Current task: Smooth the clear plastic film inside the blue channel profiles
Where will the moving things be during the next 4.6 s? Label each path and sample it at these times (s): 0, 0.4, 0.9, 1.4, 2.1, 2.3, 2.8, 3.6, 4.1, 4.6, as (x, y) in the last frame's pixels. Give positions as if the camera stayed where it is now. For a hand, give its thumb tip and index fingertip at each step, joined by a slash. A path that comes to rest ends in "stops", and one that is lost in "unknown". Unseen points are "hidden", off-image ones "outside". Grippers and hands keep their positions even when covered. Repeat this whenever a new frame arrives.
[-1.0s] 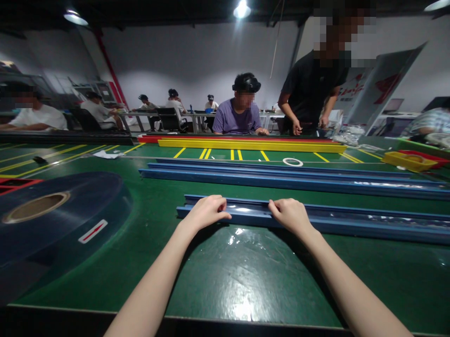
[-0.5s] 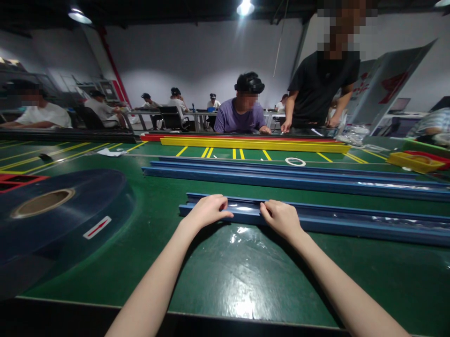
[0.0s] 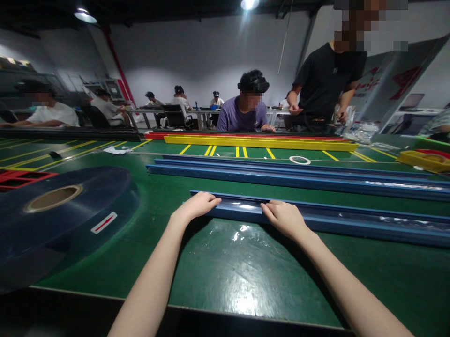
blue channel profile: (352, 221) (350, 223) (338, 221) (325, 220) (322, 219) (323, 218) (329, 218) (355, 223) (349, 219) (333, 215)
left hand: (221, 199)/(214, 210) (207, 198)/(206, 208) (200, 194)/(201, 205) (189, 194)/(189, 199) (186, 196)/(188, 202) (186, 196)/(189, 201) (191, 187)/(191, 188) (237, 201)/(236, 196) (225, 197)/(226, 193) (199, 188)/(201, 188)
right hand: (262, 205)/(268, 217) (261, 207)/(267, 219) (245, 207)/(252, 215) (223, 208)/(233, 214) (204, 213)/(212, 209) (199, 214)/(205, 207) (219, 209)/(221, 205) (292, 191)/(294, 204) (283, 194)/(286, 203) (298, 194)/(302, 204)

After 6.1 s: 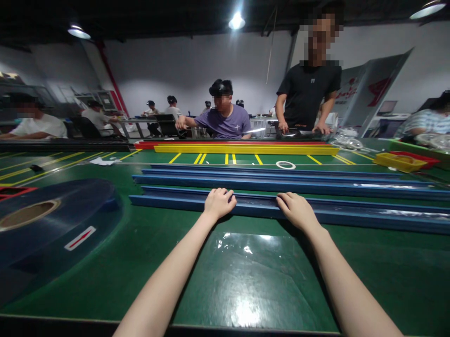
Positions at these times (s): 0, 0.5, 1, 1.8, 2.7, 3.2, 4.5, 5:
blue channel profile: (306, 210) (295, 205) (285, 203) (260, 194) (255, 188) (258, 186) stops
blue channel profile: (277, 172) (277, 172) (277, 172) (277, 172) (277, 172) (277, 172) (263, 165) (262, 166)
left hand: (233, 196)/(233, 195) (208, 190)/(211, 188) (214, 190)/(215, 187) (205, 183)/(205, 178) (207, 180)/(207, 175) (207, 177)/(207, 173) (235, 166)/(231, 163) (235, 166)/(230, 163)
right hand: (277, 199)/(276, 197) (274, 207)/(278, 192) (264, 203)/(271, 190) (253, 194)/(258, 181) (252, 189)/(256, 177) (251, 186)/(255, 176) (247, 167)/(251, 163) (248, 169)/(256, 166)

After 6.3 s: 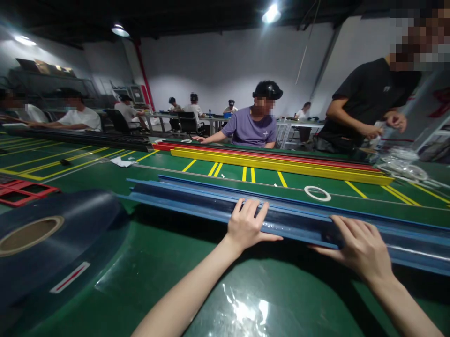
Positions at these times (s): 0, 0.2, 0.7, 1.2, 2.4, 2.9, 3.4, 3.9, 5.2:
blue channel profile: (285, 225) (287, 245) (275, 248) (247, 237) (235, 235) (201, 227) (167, 222) (167, 230) (150, 234)
left hand: (282, 239)/(267, 204) (286, 258)/(268, 220) (266, 257)/(253, 223) (237, 245)/(230, 218) (266, 243)/(272, 234) (256, 232)/(255, 230) (216, 220)/(219, 217) (258, 259)/(263, 250) (261, 278)/(264, 269)
right hand: (314, 241)/(326, 216) (319, 261)/(330, 234) (295, 262)/(305, 237) (264, 252)/(277, 232) (294, 246)/(292, 245) (279, 238)/(274, 236) (327, 256)/(328, 261) (328, 256)/(324, 255) (339, 267)/(335, 263)

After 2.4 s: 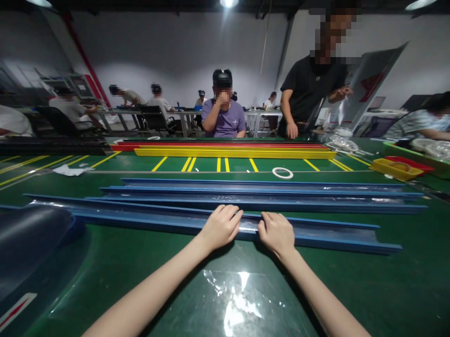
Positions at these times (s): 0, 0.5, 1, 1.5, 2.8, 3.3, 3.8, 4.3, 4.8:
blue channel profile: (207, 222) (171, 221) (134, 221) (132, 228) (112, 236) (105, 242) (103, 239) stops
clear plastic film strip: (362, 301) (362, 301) (362, 301) (362, 301) (362, 301) (362, 301) outside outside outside
left hand: (237, 223)/(242, 214) (230, 216)/(230, 214) (190, 213)/(194, 210) (232, 238)/(236, 229) (235, 253)/(237, 246) (249, 285)/(234, 266) (234, 304)/(229, 273) (232, 263)/(232, 258) (229, 251)/(247, 239)
right hand: (262, 220)/(261, 220) (249, 216)/(246, 216) (288, 221)/(290, 226) (289, 221)/(287, 222) (297, 228)/(295, 226) (287, 234)/(284, 225) (258, 287)/(268, 269) (273, 259)/(269, 258) (283, 240)/(273, 230)

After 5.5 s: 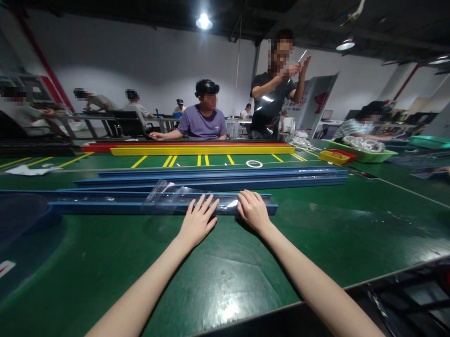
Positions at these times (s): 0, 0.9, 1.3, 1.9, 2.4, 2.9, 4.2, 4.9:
clear plastic film strip: (271, 206) (172, 200) (163, 201) (143, 198) (140, 198) (131, 198) (122, 199) (112, 198)
left hand: (217, 218)/(220, 201) (203, 207)/(202, 197) (209, 213)/(214, 198) (200, 210)/(199, 201) (211, 216)/(215, 203) (198, 210)/(196, 202) (198, 213)/(202, 201) (198, 211)/(200, 202)
right hand: (239, 204)/(237, 197) (244, 201)/(243, 194) (235, 209)/(235, 196) (238, 204)/(238, 197) (227, 218)/(228, 202) (237, 205)/(238, 202) (239, 206)/(242, 210) (243, 201)/(245, 206)

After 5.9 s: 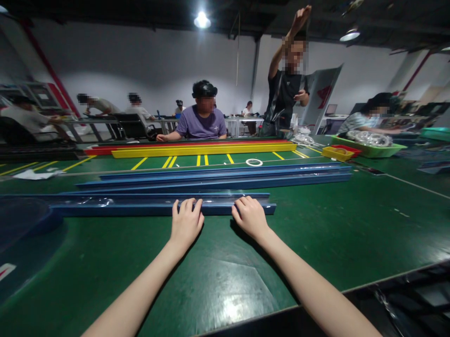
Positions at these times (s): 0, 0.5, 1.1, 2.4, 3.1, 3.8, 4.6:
clear plastic film strip: (98, 201) (99, 201) (108, 201) (99, 201) stops
left hand: (201, 212)/(204, 201) (212, 218)/(220, 205) (242, 218)/(249, 205) (228, 208)/(222, 203) (228, 208)/(219, 207) stops
right hand: (234, 207)/(235, 208) (266, 186)/(262, 187) (289, 195)/(285, 199) (268, 208)/(263, 203) (266, 208)/(262, 204) (267, 207)/(267, 208) (267, 207)/(268, 209)

